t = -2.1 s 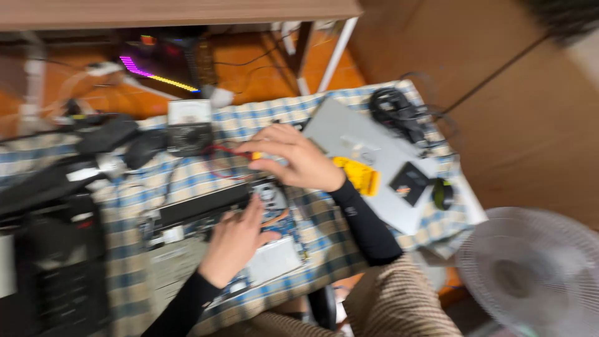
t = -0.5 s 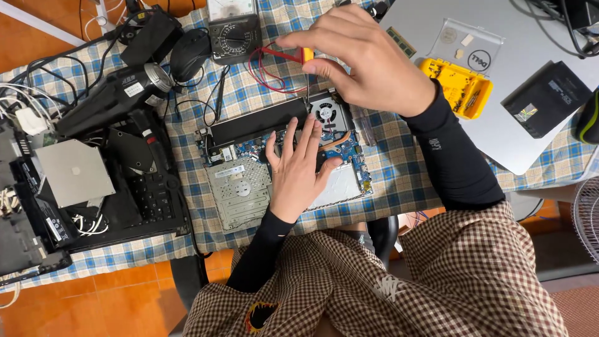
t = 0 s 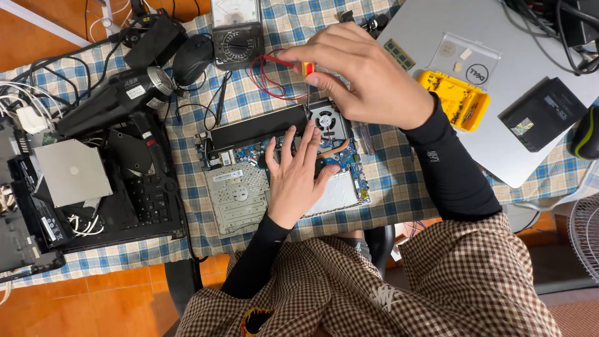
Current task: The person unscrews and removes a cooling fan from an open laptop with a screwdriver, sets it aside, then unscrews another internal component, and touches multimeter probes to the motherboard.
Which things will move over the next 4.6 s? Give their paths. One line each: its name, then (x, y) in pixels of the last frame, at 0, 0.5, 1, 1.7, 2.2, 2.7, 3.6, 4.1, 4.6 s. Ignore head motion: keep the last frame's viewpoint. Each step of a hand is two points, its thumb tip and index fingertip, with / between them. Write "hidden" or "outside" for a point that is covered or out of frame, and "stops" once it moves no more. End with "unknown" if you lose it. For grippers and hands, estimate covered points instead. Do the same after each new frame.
yellow and red screwdriver: (308, 75) (302, 79) (297, 86) (297, 82) (298, 84) (297, 84) (291, 86) (285, 93) (288, 96)
left hand: (337, 167)/(314, 130) (335, 164)/(310, 128) (334, 165)/(309, 132) (332, 163)/(309, 131) (331, 163)/(309, 131) (332, 163)/(309, 131) (337, 161)/(308, 134) (338, 162)/(306, 138) (342, 166)/(306, 141)
right hand: (305, 84)/(284, 58) (301, 91)/(280, 64) (295, 97)/(275, 71) (296, 88)/(274, 66) (296, 90)/(272, 70) (294, 93)/(272, 71) (289, 93)/(269, 74) (286, 100)/(265, 80) (285, 114)/(264, 82)

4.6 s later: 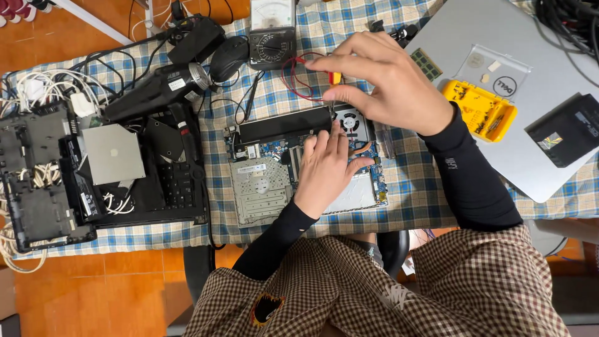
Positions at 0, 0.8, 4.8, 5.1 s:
yellow and red screwdriver: (334, 83) (338, 83) hidden outside
left hand: (372, 162)/(338, 136) (369, 168)/(342, 136) (258, 204)/(247, 193) (264, 206)/(256, 194)
right hand: (328, 102)/(315, 68) (333, 98)/(319, 67) outside outside

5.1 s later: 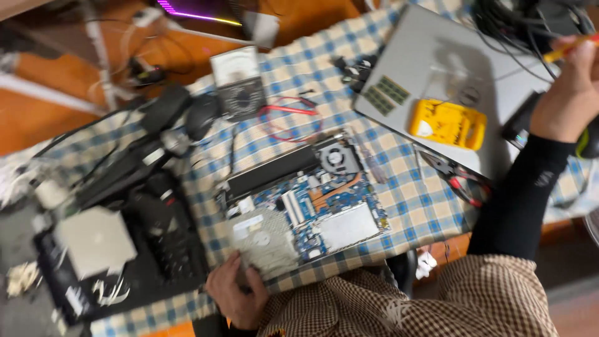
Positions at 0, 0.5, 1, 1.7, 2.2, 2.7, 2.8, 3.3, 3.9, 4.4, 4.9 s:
yellow and red screwdriver: (564, 51) (443, 146) (366, 154) (340, 158) (337, 156) (345, 160) (344, 157) (340, 155) (345, 156) (345, 156) (357, 151)
left hand: (249, 267)/(236, 260) (233, 292)/(220, 285) (205, 261)/(176, 253) (210, 258)/(180, 247) (214, 254)/(183, 244) (221, 253)/(193, 240) (221, 251)/(194, 238) (222, 249)/(195, 236) (274, 253)/(247, 229) (283, 247)/(256, 224) (288, 255)/(260, 226)
right hand: (576, 48)/(572, 42) (427, 156)/(443, 166) (353, 172)/(361, 174) (338, 186)/(337, 179) (329, 191)/(328, 174) (334, 193)/(332, 180) (334, 192)/(332, 180) (325, 192)/(328, 174) (349, 182)/(354, 169) (363, 173)/(372, 163) (350, 173)/(357, 165)

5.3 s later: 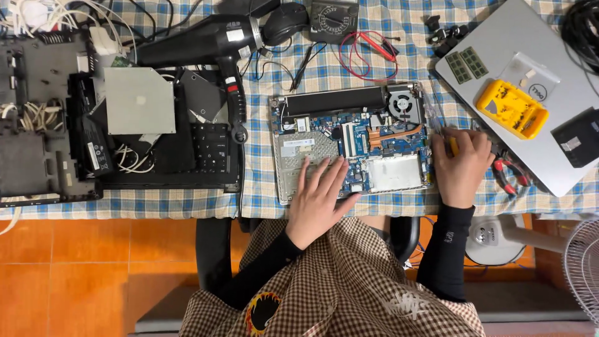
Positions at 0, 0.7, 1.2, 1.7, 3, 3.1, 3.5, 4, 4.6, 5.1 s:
yellow and red screwdriver: (452, 143) (484, 146) (531, 138) (391, 96) (333, 108) (332, 109) (310, 125) (308, 112) (293, 110) (295, 109)
left hand: (359, 198)/(342, 162) (330, 175)/(321, 146) (303, 144)/(292, 114) (292, 144)/(287, 128) (285, 137)/(285, 130) (285, 136)/(285, 129) (287, 145)/(287, 132) (287, 143)/(287, 129) (287, 144)/(285, 131) (286, 148)/(285, 134)
right hand: (435, 138)/(445, 136) (485, 153)/(491, 159) (559, 144)/(550, 130) (389, 91)/(388, 77) (323, 104)/(327, 88) (319, 106)/(328, 89) (298, 124)/(299, 102) (299, 110)/(295, 99) (287, 112)/(273, 106) (289, 116)/(273, 102)

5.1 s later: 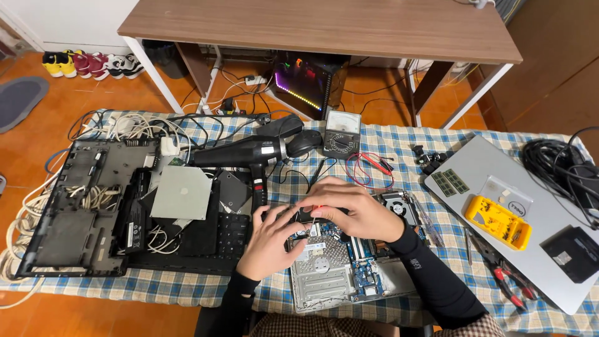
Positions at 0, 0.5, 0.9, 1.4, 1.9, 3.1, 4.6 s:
yellow and red screwdriver: (316, 210) (316, 216) (315, 221) (321, 218) (323, 215) (321, 222) (319, 221)
right hand: (313, 218)/(300, 205) (318, 220)/(302, 211) (317, 232)/(303, 216) (320, 231)/(306, 211) (324, 230)/(311, 210) (323, 232)/(309, 216) (321, 227)/(304, 214)

